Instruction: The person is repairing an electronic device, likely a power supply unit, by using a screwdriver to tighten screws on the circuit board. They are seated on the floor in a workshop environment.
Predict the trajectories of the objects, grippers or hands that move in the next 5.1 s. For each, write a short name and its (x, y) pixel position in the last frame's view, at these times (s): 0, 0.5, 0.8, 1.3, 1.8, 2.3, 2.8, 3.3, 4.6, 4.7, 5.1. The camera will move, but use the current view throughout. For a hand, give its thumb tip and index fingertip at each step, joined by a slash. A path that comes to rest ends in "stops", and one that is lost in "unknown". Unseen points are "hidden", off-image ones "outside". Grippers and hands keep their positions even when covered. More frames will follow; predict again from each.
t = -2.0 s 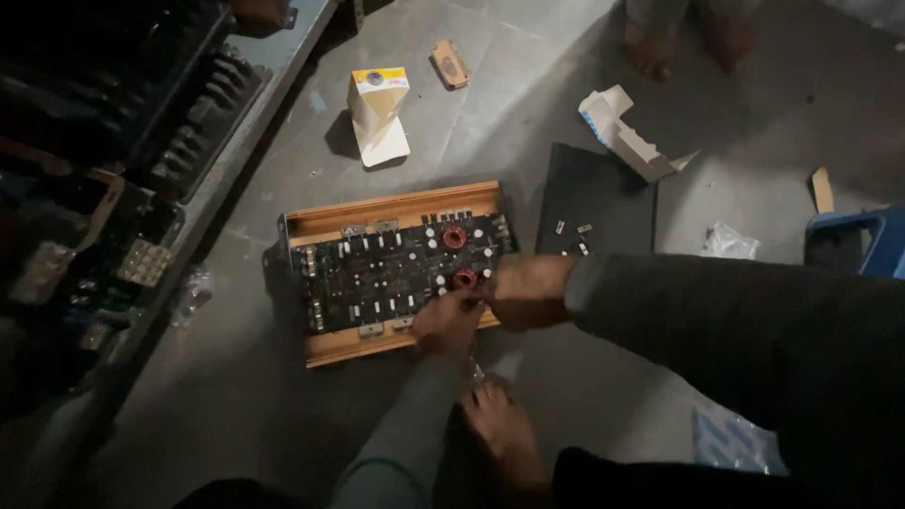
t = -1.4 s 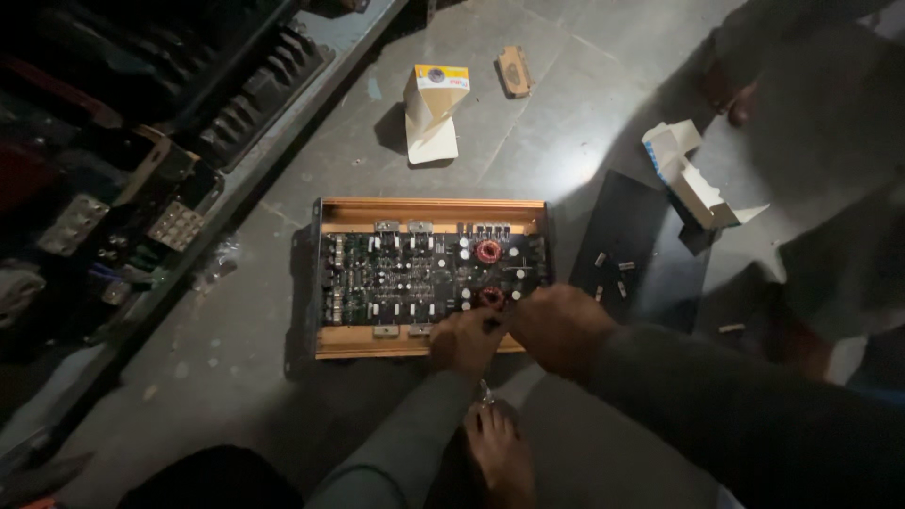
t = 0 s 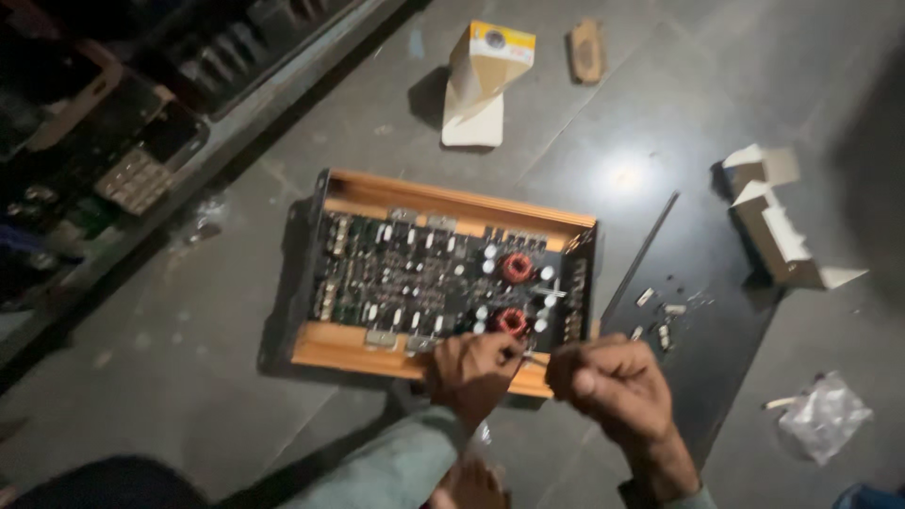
left hand: (525, 351)/(516, 348) (530, 362)/(521, 351) (536, 358)/(527, 351) (529, 364)/(523, 350) (532, 354)/(522, 346) (511, 326)/(510, 303) (482, 395)/(469, 385) (492, 413)/(480, 398) (471, 348)/(484, 348) (462, 346)/(476, 345) (455, 412)/(468, 406)
right hand: (579, 386)/(606, 405) (547, 372)/(581, 409) (600, 328)/(595, 387) (537, 381)/(565, 419) (582, 339)/(594, 394) (591, 346)/(611, 400) (597, 351)/(618, 406) (580, 361)/(608, 409) (558, 381)/(592, 423) (566, 375)/(596, 418) (618, 322)/(639, 372)

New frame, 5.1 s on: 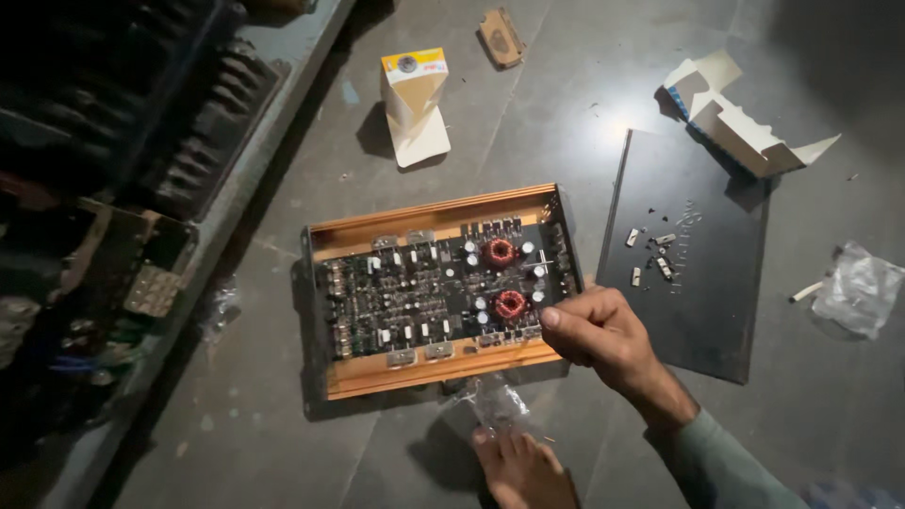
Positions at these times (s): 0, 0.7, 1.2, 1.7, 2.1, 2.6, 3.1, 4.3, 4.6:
red-handled screwdriver: hidden hidden hidden hidden (616, 355) hidden hidden (595, 401) (590, 398)
open orange amplifier with circuit board: (444, 293) (444, 293) (444, 293) (444, 293) (424, 316) (417, 322) (432, 314) stops
small metal clamp plate: (636, 277) (636, 277) (636, 277) (636, 277) (636, 277) (636, 277) (562, 302) (367, 391) (355, 390)
left hand: (472, 439)/(484, 430) (508, 377)/(506, 367) (525, 356)/(516, 362) (525, 354)/(519, 360) (511, 390)/(503, 377) (534, 371)/(513, 369) (474, 364)/(472, 361) (432, 376)/(442, 370) (425, 373)/(435, 372)
right hand: (555, 311)/(591, 352) (524, 354)/(565, 384) (533, 336)/(565, 382) (538, 340)/(548, 386) (695, 301)/(680, 350) (629, 318)/(640, 307) (633, 307)/(645, 302) (567, 395)/(577, 396) (591, 386)/(609, 365)

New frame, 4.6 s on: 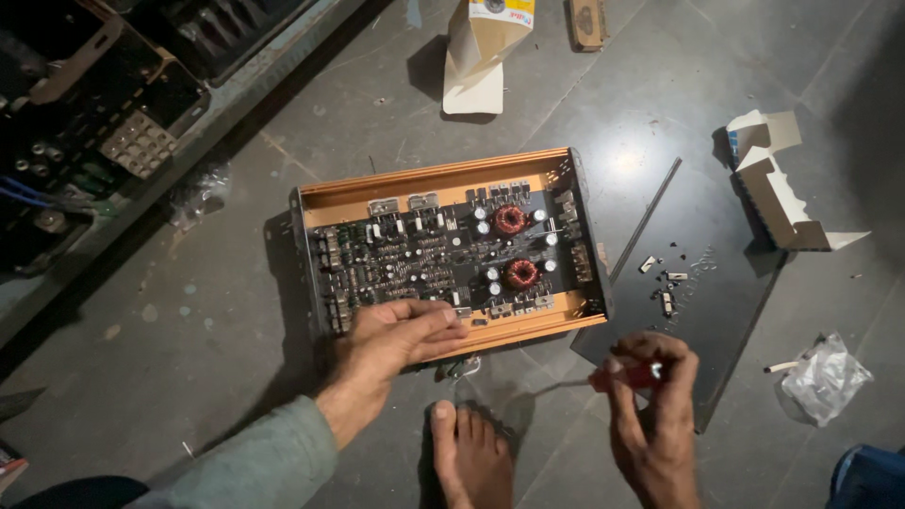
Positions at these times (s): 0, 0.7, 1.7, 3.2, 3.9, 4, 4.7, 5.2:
red-handled screwdriver: (611, 378) (596, 389) (542, 409) (584, 414) (596, 415) (594, 413) (580, 426) (597, 413)
small metal clamp plate: (464, 322) (466, 313) (496, 270) (503, 322) (513, 331) (512, 328) (500, 347) (515, 339)
left hand: (444, 314)/(451, 315) (460, 319)/(466, 314) (464, 297)/(465, 278) (460, 338)/(475, 317) (464, 340)/(478, 321) (463, 339)/(476, 318) (471, 349)/(479, 330) (493, 343)/(499, 326)
right hand: (615, 366)/(640, 351) (700, 423)/(654, 398) (463, 413)/(469, 392) (593, 446)/(590, 381) (616, 459)/(601, 411) (610, 455)/(610, 394) (607, 451)/(600, 409) (634, 449)/(640, 423)

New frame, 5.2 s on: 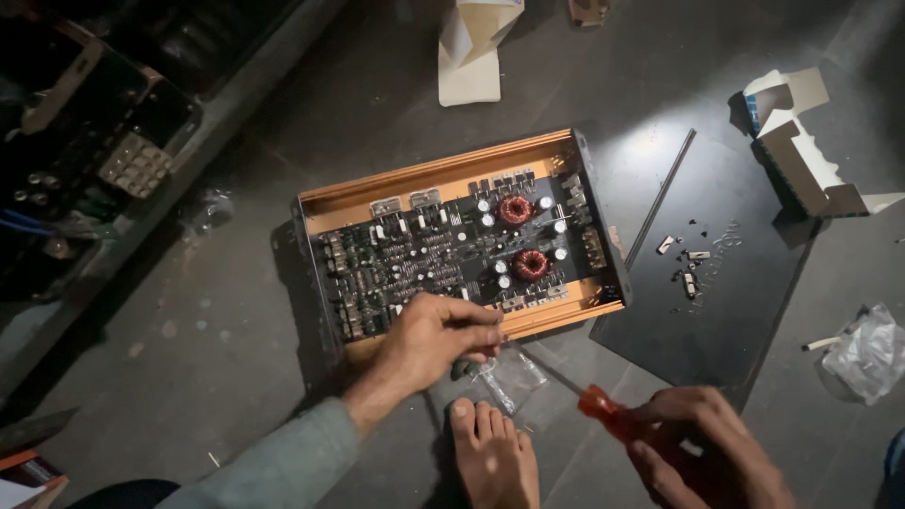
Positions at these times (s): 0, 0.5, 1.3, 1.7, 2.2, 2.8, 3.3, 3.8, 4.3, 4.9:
red-handled screwdriver: (602, 407) (616, 351) (590, 368) (596, 379) (589, 378) (596, 380) (578, 382) (575, 380) (575, 375) (574, 306)
small metal clamp plate: (501, 335) (539, 299) (533, 302) (534, 305) (532, 304) (534, 304) (534, 309) (533, 309) (534, 309) hidden
left hand: (493, 338)/(499, 321) (534, 304)/(541, 293) (526, 304)/(519, 306) (528, 309)/(520, 309) (526, 313)/(521, 312) (527, 314)/(522, 313) (528, 317)/(526, 318) (527, 318)/(525, 322) (524, 316)/(523, 313) (523, 318)/(515, 312)
right hand: (641, 444)/(647, 417) (628, 388)/(664, 364) (594, 402)/(613, 395) (603, 421)/(626, 421) (596, 425)/(617, 421) (600, 420)/(629, 421) (577, 428)/(597, 423) (572, 423)/(590, 415) (574, 416)/(591, 407) (580, 315)/(600, 262)

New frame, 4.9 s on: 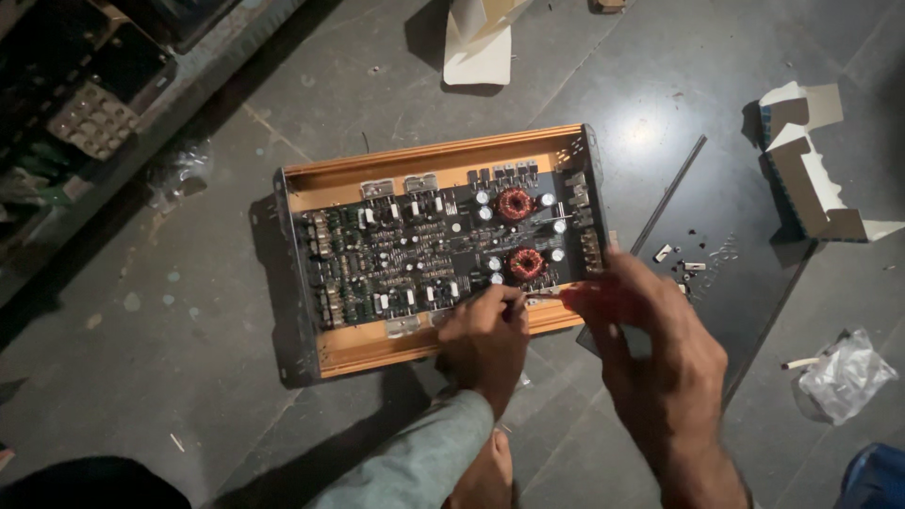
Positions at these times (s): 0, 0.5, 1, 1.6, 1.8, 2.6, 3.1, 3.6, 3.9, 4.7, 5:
left hand: (521, 308)/(513, 301) (528, 307)/(520, 288) (519, 297)/(520, 293) stops
right hand: (587, 308)/(615, 254) (579, 300)/(621, 229) (587, 323)/(612, 251) (590, 321)/(604, 257) (575, 319)/(596, 260) (574, 315)/(611, 275) (594, 316)/(609, 265) (580, 327)/(584, 273) (577, 316)/(627, 269) (575, 324)/(581, 268) (578, 305)/(630, 284)

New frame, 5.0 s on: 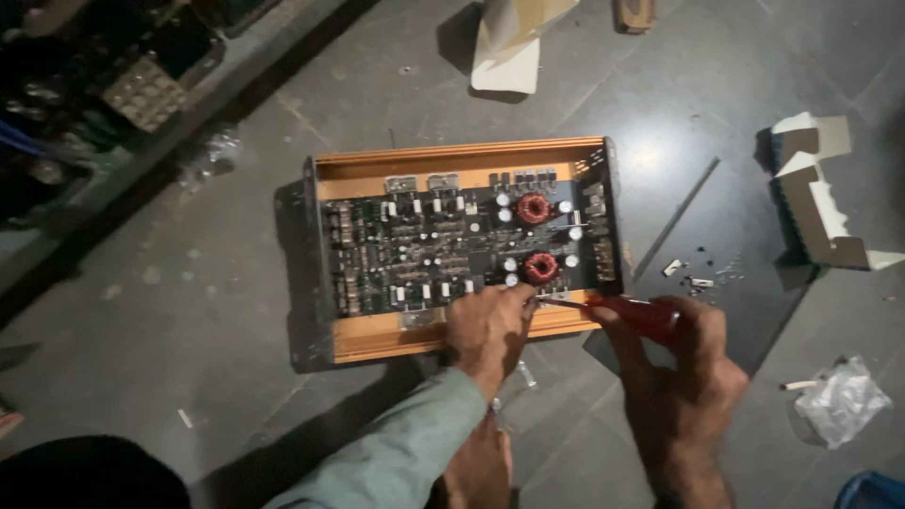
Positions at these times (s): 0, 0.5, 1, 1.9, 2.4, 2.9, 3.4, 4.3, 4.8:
red-handled screwdriver: (611, 310) (592, 301) (587, 306) (587, 298) (569, 300) (577, 282) (574, 281) (572, 284) (581, 284)
left hand: (530, 297)/(530, 295) (530, 297)/(526, 289) (533, 295)/(525, 294) (534, 286)/(528, 276) (535, 283)/(533, 268) (537, 278)/(530, 271) stops
right hand: (597, 313)/(651, 296) (645, 344)/(630, 308) (591, 320)/(614, 310) (586, 294)/(602, 294) (597, 295)/(606, 277) (599, 287)/(610, 284) (618, 298)/(622, 284) (629, 288)/(611, 273) (607, 292)/(610, 288)

